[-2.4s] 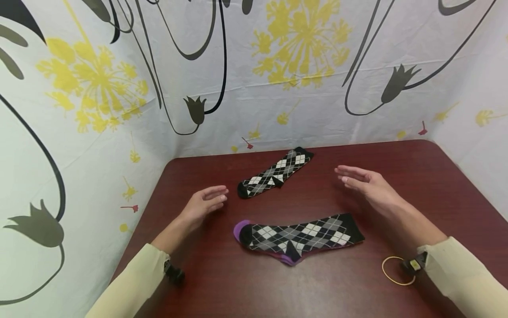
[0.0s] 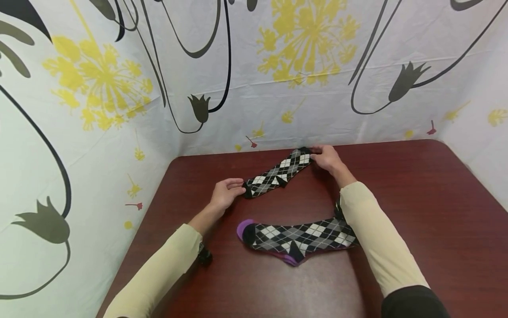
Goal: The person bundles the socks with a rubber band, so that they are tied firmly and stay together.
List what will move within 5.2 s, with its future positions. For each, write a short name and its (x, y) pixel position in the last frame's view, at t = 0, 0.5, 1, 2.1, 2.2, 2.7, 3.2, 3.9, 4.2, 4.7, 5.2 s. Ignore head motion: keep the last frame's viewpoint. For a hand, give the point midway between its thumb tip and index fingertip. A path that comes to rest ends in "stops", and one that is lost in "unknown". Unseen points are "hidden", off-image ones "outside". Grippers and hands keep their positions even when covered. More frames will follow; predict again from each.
black and white argyle sock: (281, 175) (281, 175) (281, 178) (279, 182) (279, 183) (291, 186) (301, 196) (306, 213) (307, 220) (308, 230) (308, 236)
left hand: (249, 185) (250, 186) (251, 186) (246, 180) (246, 180) (249, 182) (253, 191) (251, 207) (250, 210) (252, 219) (255, 226)
right hand: (317, 151) (316, 155) (314, 153) (315, 153) (318, 154) (338, 161) (358, 176) (373, 198) (374, 205) (378, 216) (369, 223)

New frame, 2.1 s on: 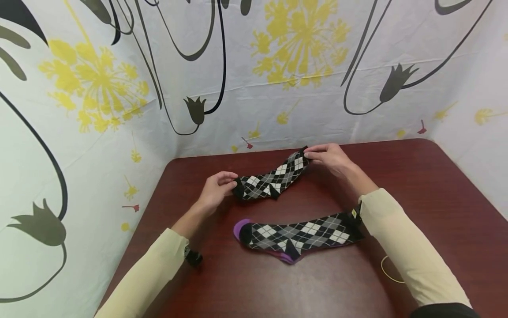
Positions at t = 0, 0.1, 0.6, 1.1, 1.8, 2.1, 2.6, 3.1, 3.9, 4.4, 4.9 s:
black and white argyle sock: (274, 182) (274, 182) (285, 185) (295, 194) (299, 210) (300, 217) (302, 227) (302, 233) stops
left hand: (242, 180) (241, 180) (244, 182) (249, 191) (246, 206) (246, 209) (248, 218) (251, 226) stops
right hand: (309, 153) (313, 153) (332, 160) (351, 175) (365, 196) (366, 203) (370, 213) (362, 221) (359, 224) stops

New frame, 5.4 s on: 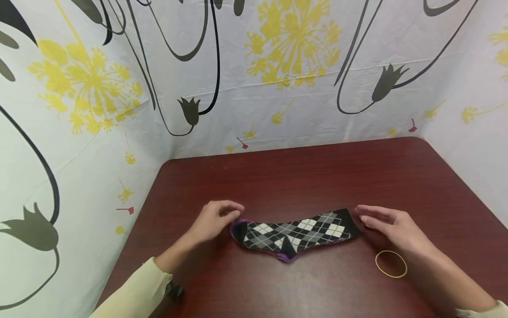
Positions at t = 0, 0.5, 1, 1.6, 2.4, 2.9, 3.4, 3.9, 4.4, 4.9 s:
black and white argyle sock: (296, 233) (296, 233) (296, 233) (296, 233) (296, 233) (300, 236) (299, 236) (295, 241) stops
yellow rubber band: (391, 264) (391, 264) (391, 264) (391, 264) (390, 264) (397, 255) (384, 242) (357, 228) (347, 221) (350, 216)
left hand: (247, 211) (275, 193) (318, 207) (339, 227) (342, 241) (338, 237) (336, 234) (331, 226) (333, 223) (331, 217)
right hand: (364, 213) (391, 219) (394, 242) (390, 251) (394, 252) (400, 248) (378, 231) (352, 224) (345, 222) (348, 213)

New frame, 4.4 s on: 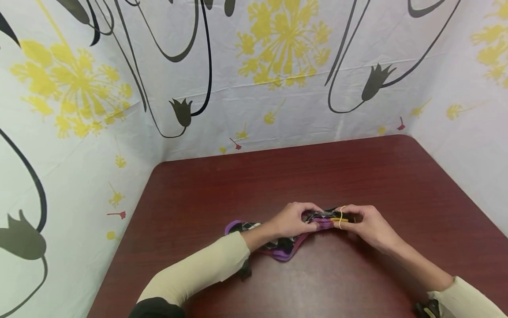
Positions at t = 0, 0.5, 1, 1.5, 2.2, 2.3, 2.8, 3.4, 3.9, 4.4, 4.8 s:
yellow rubber band: (341, 218) (343, 213) (333, 211) (324, 207) (323, 209) (322, 210) (318, 212) (317, 215) (318, 216) (317, 220) (320, 218)
left hand: (327, 221) (325, 214) (315, 200) (324, 208) (326, 218) (324, 220) (321, 217) (314, 210) (318, 212) (316, 210) (318, 207)
right hand: (339, 219) (342, 210) (334, 201) (325, 195) (318, 200) (317, 202) (316, 209) (314, 212) (314, 215) (313, 213) (319, 213)

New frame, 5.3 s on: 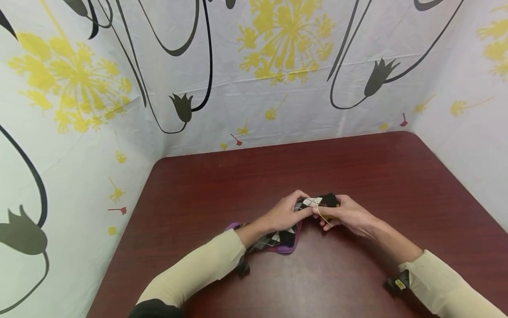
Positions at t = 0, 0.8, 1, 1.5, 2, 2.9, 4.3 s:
yellow rubber band: (322, 216) (318, 211) (319, 211) (313, 210) (311, 216) (302, 214) (316, 200)
left hand: (318, 204) (315, 200) (317, 201) (310, 193) stops
right hand: (319, 209) (317, 207) (317, 206) (315, 220) (312, 238) (297, 229) (326, 189)

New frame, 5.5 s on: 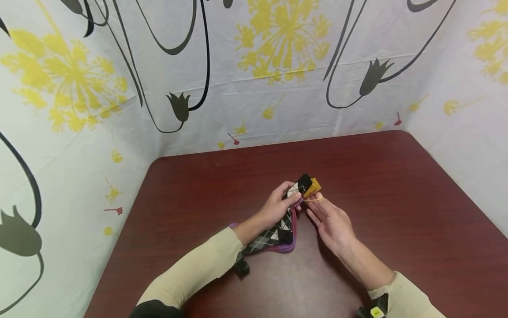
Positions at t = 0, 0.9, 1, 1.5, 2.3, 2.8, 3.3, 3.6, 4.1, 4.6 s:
left hand: (306, 192) (316, 198) (317, 199) (319, 203) (313, 204) (312, 204) (312, 204) (312, 203) (311, 201) (308, 194)

